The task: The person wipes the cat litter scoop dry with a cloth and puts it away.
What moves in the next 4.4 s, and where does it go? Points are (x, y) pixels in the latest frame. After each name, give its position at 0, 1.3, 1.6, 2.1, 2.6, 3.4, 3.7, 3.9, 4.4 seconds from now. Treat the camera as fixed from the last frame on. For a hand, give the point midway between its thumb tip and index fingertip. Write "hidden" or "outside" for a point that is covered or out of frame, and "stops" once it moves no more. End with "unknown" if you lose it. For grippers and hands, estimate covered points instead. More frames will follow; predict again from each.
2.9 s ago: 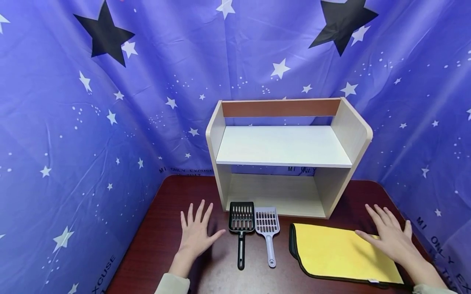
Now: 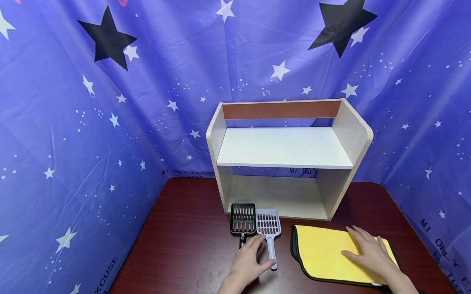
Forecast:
lavender cat litter scoop: (269, 232) (269, 232) (269, 232) (269, 235) (269, 237) (264, 226) (265, 221) (266, 219) (270, 219)
yellow cloth with black trim: (341, 256) (341, 256) (341, 256) (336, 251) (334, 241) (324, 242) (323, 247) (319, 245) (314, 244)
left hand: (274, 250) (274, 255) (273, 255) (273, 256) (271, 257) (267, 248) (266, 243) stops
right hand: (350, 241) (355, 244) (359, 245) (352, 238) (351, 224) (335, 227) (332, 231) (330, 231) (317, 230)

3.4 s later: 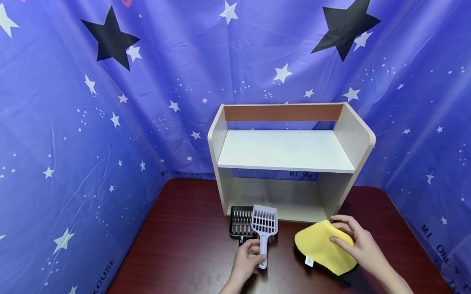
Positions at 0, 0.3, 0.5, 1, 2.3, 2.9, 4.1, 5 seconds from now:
lavender cat litter scoop: (264, 229) (265, 224) (267, 222) (271, 222) (281, 235) (282, 234) (281, 231) (278, 229)
yellow cloth with black trim: (325, 247) (324, 252) (321, 249) (316, 248) (302, 244) (301, 242) (300, 237) (300, 235)
left hand: (267, 252) (266, 246) (265, 243) (265, 243) (270, 245) (272, 247) (267, 243) (259, 241)
right hand: (336, 231) (333, 235) (331, 235) (318, 234) (304, 228) (309, 223) (308, 222) (312, 220)

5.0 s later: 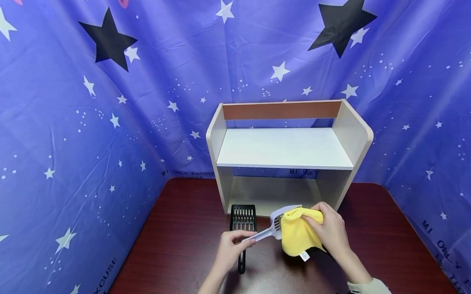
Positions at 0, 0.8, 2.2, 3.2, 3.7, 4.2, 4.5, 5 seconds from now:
left hand: (259, 239) (257, 234) (259, 238) (253, 236) (260, 238) (260, 239) (258, 238) (247, 237)

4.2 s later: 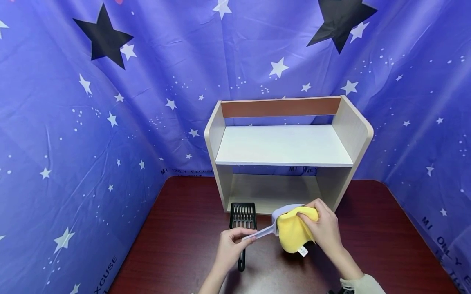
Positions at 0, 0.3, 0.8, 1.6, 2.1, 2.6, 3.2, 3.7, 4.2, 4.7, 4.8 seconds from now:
lavender cat litter scoop: (275, 225) (274, 226) (268, 225) (269, 233) (273, 237) (270, 238) (268, 233) (264, 231) (273, 237) (277, 241) (275, 241)
yellow cloth with black trim: (295, 229) (297, 229) (306, 225) (311, 219) (298, 220) (290, 225) (300, 230) (303, 236) (308, 237) (297, 236) (296, 236)
left hand: (260, 237) (257, 237) (246, 235) (243, 236) (249, 236) (246, 235) (241, 233) (238, 231) (245, 235) (249, 238) (249, 237)
right hand: (307, 213) (308, 213) (318, 210) (322, 205) (298, 217) (296, 228) (304, 225) (310, 229) (309, 223) (300, 227) (301, 228)

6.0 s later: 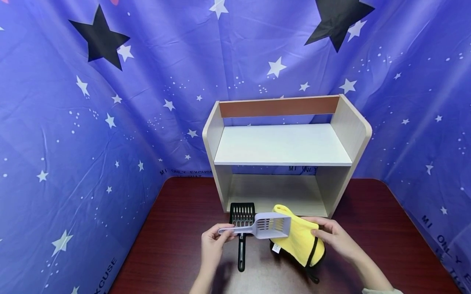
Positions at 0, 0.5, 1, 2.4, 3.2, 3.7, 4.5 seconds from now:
lavender cat litter scoop: (262, 228) (267, 232) (273, 237) (255, 217) (259, 209) (266, 213) (270, 213)
yellow cloth with black trim: (299, 237) (303, 235) (294, 229) (300, 234) (296, 226) (299, 220) (295, 216)
left hand: (235, 229) (241, 232) (246, 234) (230, 225) (241, 226) (253, 235) (267, 240)
right hand: (309, 227) (308, 221) (300, 222) (313, 221) (308, 214) (310, 210) (304, 209)

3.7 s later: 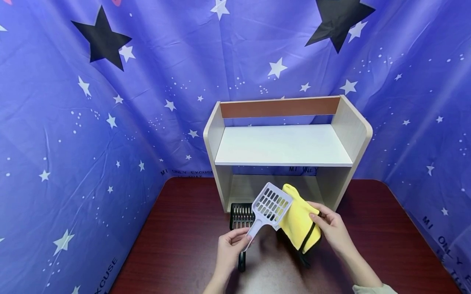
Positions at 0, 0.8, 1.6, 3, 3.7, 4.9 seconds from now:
lavender cat litter scoop: (266, 213) (270, 213) (265, 210) (262, 207) (258, 208) (267, 214)
yellow cloth with black trim: (300, 220) (296, 216) (286, 223) (272, 238) (284, 225) (290, 222)
left hand: (254, 235) (267, 240) (264, 237) (262, 236) (256, 235) (264, 241)
right hand: (311, 210) (305, 209) (295, 217) (278, 231) (295, 219) (299, 214)

